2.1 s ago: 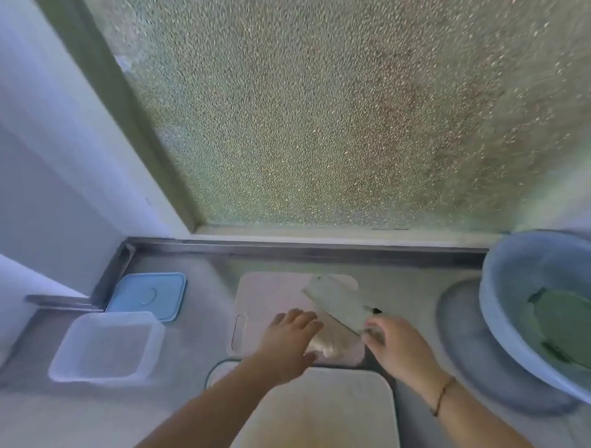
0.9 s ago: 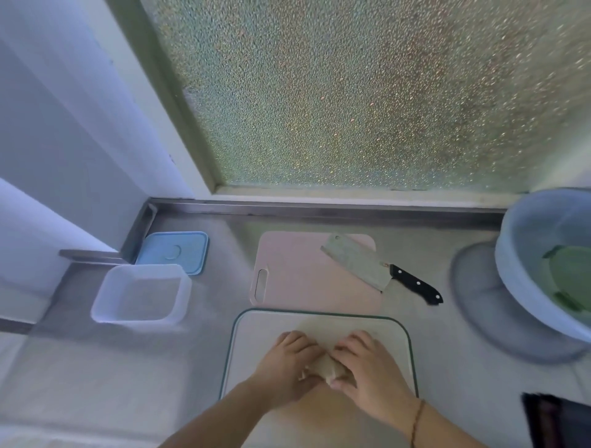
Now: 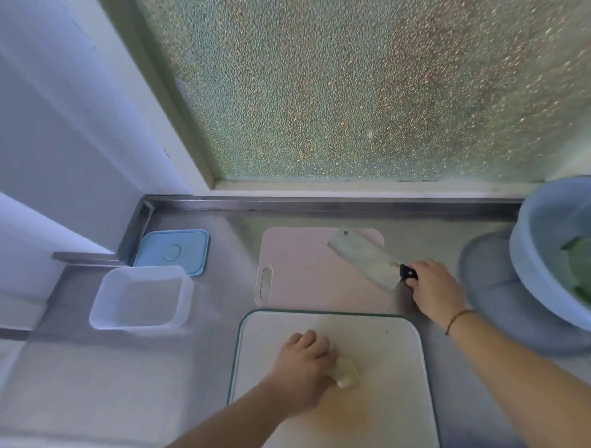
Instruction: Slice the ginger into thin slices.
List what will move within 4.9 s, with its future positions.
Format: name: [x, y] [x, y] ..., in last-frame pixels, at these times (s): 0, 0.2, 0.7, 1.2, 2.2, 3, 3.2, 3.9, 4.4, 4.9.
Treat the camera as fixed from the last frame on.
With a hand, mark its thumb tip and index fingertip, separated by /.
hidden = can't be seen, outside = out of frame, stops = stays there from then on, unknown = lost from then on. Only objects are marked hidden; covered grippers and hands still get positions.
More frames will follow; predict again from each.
cleaver with black handle: [377, 264] [376, 272] [351, 369] [336, 371] [339, 385] [337, 378] [335, 373] [344, 388] [336, 392] [347, 372]
ginger root: [336, 371] [338, 357] [322, 363] [321, 365] [321, 370] [321, 370] [322, 366] [321, 368] [318, 370] [325, 363]
left hand: [333, 394]/[336, 365] [339, 370]/[332, 356] [323, 346]/[316, 332] [318, 348]/[318, 337] [316, 349]/[317, 343] [315, 350]/[317, 343] [316, 347]/[317, 341] [313, 347]/[315, 341] [311, 349]/[311, 333] [329, 349]/[312, 324]
right hand: [411, 278]/[411, 272] [408, 297]/[413, 290] [360, 401]/[363, 399] [340, 398]/[346, 411] [340, 416]/[348, 432] [341, 415]/[347, 431] [336, 410]/[340, 428] [354, 424]/[363, 446] [339, 421]/[348, 440] [358, 408]/[363, 424]

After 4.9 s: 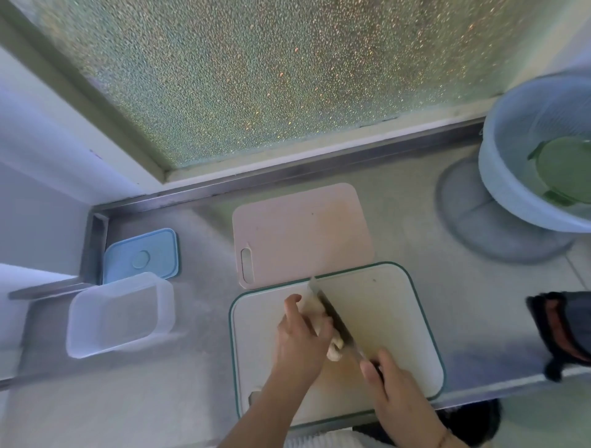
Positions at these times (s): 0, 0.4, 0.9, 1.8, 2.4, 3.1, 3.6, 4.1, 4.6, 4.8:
cleaver with black handle: [344, 332] [373, 317] [366, 324] [357, 327] [366, 308] [351, 331] [328, 347] [326, 338] [308, 347] [311, 350]
ginger root: [322, 328] [333, 326] [330, 325] [307, 339] [307, 339] [307, 339] [296, 346] [303, 340] [285, 346] [283, 348]
strip of ginger peel: hidden hidden hidden [321, 294] [321, 239] [334, 240] stops
left hand: [323, 313]/[302, 294] [333, 355]/[336, 326] [323, 341]/[333, 327] [315, 290]/[316, 287] [318, 229]/[318, 235] [289, 315]/[291, 294] [306, 351]/[308, 326] [305, 354]/[297, 329] [288, 358]/[293, 333] [286, 360]/[289, 335]
right hand: [361, 361]/[369, 375] [390, 343]/[400, 359] [381, 348]/[390, 358] [378, 356]/[393, 337] [391, 312]/[392, 316] [370, 360]/[382, 356] [341, 375]/[349, 380] [339, 356]/[345, 370] [316, 371]/[329, 375] [319, 371]/[328, 378]

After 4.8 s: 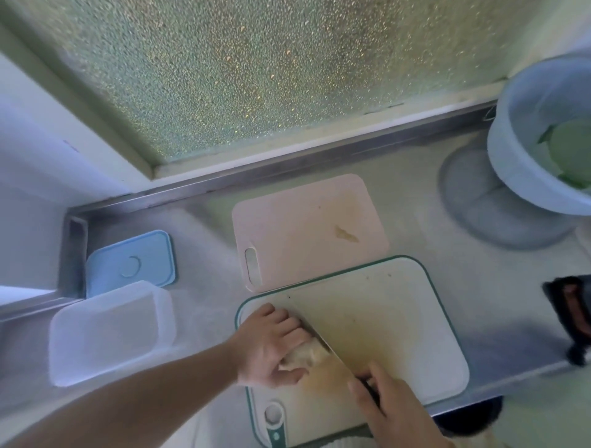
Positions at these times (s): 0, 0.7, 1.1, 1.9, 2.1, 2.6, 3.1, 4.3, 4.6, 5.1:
cleaver with black handle: [334, 356] [345, 365] [339, 371] [346, 348] [346, 348] [349, 355] [348, 352] [322, 310] [340, 335] [341, 341]
ginger root: [303, 355] [306, 364] [301, 362] [304, 343] [316, 345] [310, 338] [310, 336] stops
left hand: [305, 368]/[305, 340] [301, 350]/[289, 346] [304, 383]/[293, 359] [309, 335]/[323, 326] [327, 350]/[326, 330] [326, 337]/[325, 330] [326, 337]/[326, 331] [328, 337]/[327, 331] [328, 337]/[328, 331] [323, 336]/[323, 329]
right hand: [347, 379]/[356, 384] [344, 375]/[358, 380] [349, 395]/[362, 402] [362, 379]/[372, 393] [363, 376]/[373, 386] [384, 392]/[392, 435] [390, 396]/[388, 428] [343, 333]/[356, 376] [352, 352]/[380, 390] [369, 374]/[392, 414]

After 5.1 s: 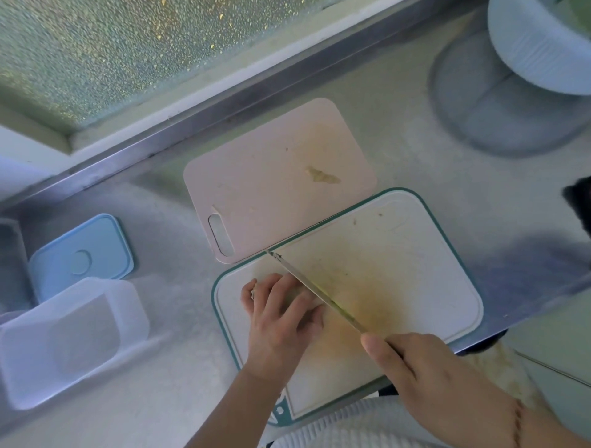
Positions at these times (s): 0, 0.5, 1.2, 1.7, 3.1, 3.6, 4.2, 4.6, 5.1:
cleaver with black handle: [331, 303] [330, 305] [323, 301] [305, 282] [323, 303] [321, 303] [317, 294] [292, 271] [345, 239]
left hand: [315, 297]/[312, 290] [316, 296]/[313, 291] [314, 294]/[311, 289] [317, 293]/[311, 288] [315, 295]/[309, 293] [317, 297]/[308, 291] [316, 293]/[311, 289] [319, 296]/[311, 288] [354, 315]/[338, 294]
right hand: [366, 340]/[401, 372] [365, 336]/[401, 377] [355, 335]/[401, 370] [333, 310]/[374, 341] [354, 339]/[398, 377] [352, 339]/[396, 376] [351, 319]/[392, 363] [321, 293]/[350, 335] [371, 252]/[404, 301]

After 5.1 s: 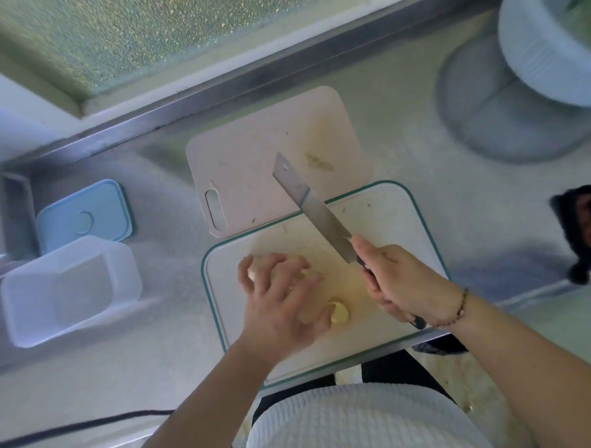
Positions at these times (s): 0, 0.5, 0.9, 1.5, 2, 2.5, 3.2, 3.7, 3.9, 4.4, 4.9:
cleaver with black handle: [328, 222] [382, 207] [368, 219] [391, 211] [321, 274] [284, 272] [282, 279] [279, 277] [277, 273] [285, 277] [256, 240]
ginger root: [277, 274] [277, 274] [277, 274] [277, 274] [279, 270] [266, 274] [261, 274] [262, 273] [262, 273] [265, 272] [260, 271]
round ginger end slice: [338, 312] [344, 312] [345, 310] [371, 244] stops
left hand: [331, 296]/[319, 275] [335, 305]/[336, 301] [308, 328]/[333, 316] [364, 235]/[365, 228] [298, 276]/[289, 255] [291, 279]/[284, 265] [284, 275]/[288, 263] [284, 276]/[289, 264] [284, 274]/[287, 265] [286, 277]/[286, 267] [293, 281]/[284, 268]
right hand: [350, 236]/[377, 285] [407, 227]/[423, 279] [396, 239]/[425, 290] [410, 242]/[420, 295] [341, 301]/[364, 337] [301, 297]/[334, 332] [301, 312]/[345, 348] [303, 312]/[341, 346] [299, 307]/[342, 340] [305, 311]/[346, 343] [276, 268]/[288, 297]

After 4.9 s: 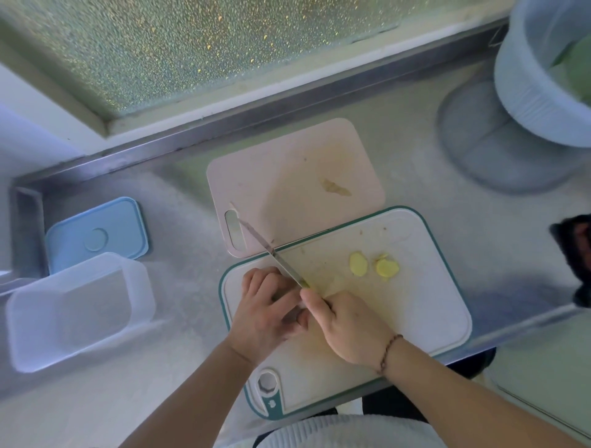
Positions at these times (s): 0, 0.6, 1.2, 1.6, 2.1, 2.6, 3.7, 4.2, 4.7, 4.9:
cleaver with black handle: [280, 260] [306, 293] [315, 302] [316, 298] [303, 286] [320, 293] [313, 299] [280, 262] [305, 286] [320, 250]
right hand: [306, 287]/[307, 319] [331, 325]/[373, 356] [341, 334]/[381, 373] [339, 328]/[382, 361] [326, 317]/[362, 353] [336, 313]/[374, 346] [338, 330]/[381, 360] [304, 285]/[317, 335] [325, 304]/[360, 342] [344, 262]/[368, 312]

